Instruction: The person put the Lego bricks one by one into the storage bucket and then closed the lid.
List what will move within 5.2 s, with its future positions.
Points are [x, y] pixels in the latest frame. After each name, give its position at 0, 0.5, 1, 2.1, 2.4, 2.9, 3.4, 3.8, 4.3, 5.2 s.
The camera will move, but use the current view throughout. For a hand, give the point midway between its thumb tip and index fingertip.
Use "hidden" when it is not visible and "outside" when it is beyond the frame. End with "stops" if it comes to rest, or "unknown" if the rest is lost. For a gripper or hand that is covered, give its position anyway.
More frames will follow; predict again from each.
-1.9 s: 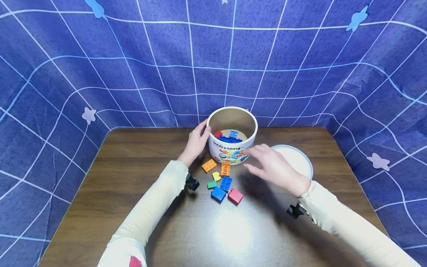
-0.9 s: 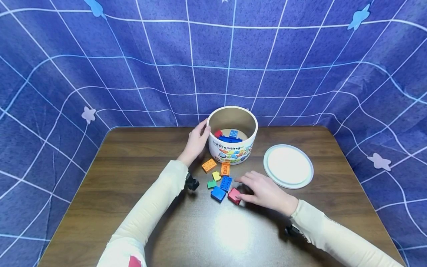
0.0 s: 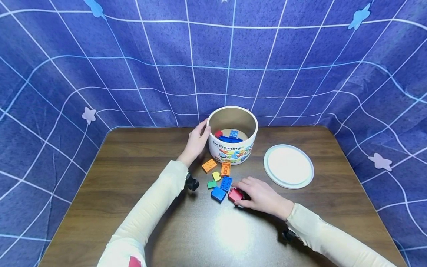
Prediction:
red Lego brick: [236, 196] [236, 196] [238, 194] [243, 157] [242, 146] [239, 131] [237, 123] [236, 121] [232, 121] hidden
right hand: [229, 194] [229, 196] [233, 195] [237, 160] [238, 148] [234, 133] [231, 125] [231, 122] [226, 123] [233, 132]

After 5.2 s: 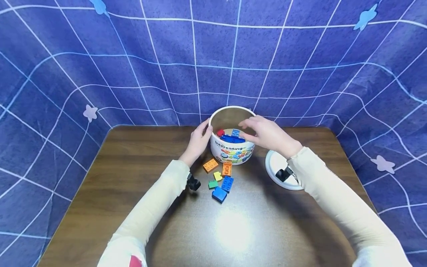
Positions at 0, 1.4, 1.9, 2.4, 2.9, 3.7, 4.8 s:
blue studded Lego brick: [228, 183] [228, 183] [228, 183] [227, 183] [227, 183] [235, 182] [249, 162]
right hand: [235, 132] [236, 166] [227, 181] [225, 185] [225, 186] [234, 182] [248, 163]

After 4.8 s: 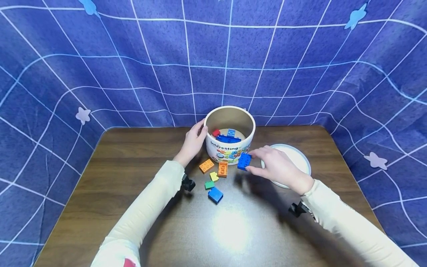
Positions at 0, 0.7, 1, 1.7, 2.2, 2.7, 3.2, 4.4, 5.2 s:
blue studded Lego brick: [244, 162] [247, 136] [246, 125] [237, 114] [232, 115] hidden hidden hidden hidden
left hand: [202, 122] [202, 123] [202, 122] [202, 122] [202, 122] [202, 123] [202, 122] [199, 125] [202, 166]
right hand: [243, 163] [246, 138] [245, 126] [235, 116] [230, 116] [233, 119] [245, 122] [246, 125] [247, 126]

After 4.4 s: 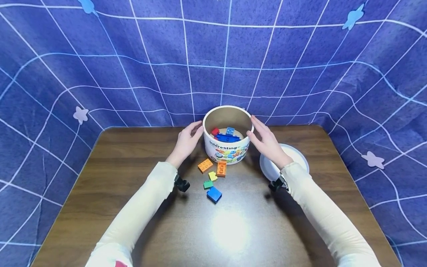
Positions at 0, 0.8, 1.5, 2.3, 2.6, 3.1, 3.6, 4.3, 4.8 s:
orange Lego brick: [206, 165] [205, 165] [202, 164] [189, 140] [196, 127] [215, 115] [221, 120] [224, 130] [224, 130]
left hand: [197, 124] [200, 165] [197, 165] [181, 141] [188, 129] [207, 115] [213, 112] [205, 118] [198, 130]

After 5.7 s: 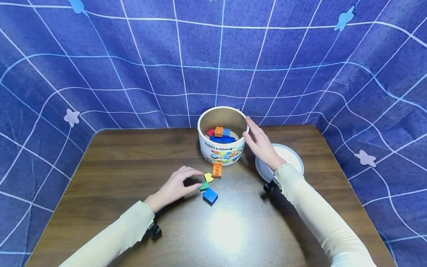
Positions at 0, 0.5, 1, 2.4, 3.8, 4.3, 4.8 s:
blue Lego brick: [210, 196] [210, 195] [211, 196] [205, 157] [221, 114] hidden hidden
left hand: [198, 180] [205, 194] [206, 194] [198, 156] [216, 113] [213, 117] [211, 126]

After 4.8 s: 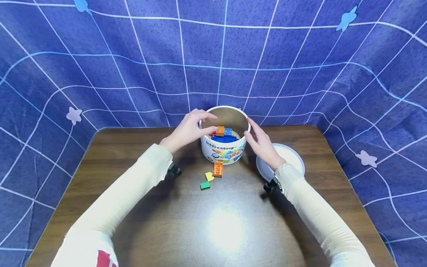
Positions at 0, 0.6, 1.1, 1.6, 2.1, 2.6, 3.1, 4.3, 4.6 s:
left hand: [213, 125] [210, 157] [207, 173] [207, 179] [206, 182] stops

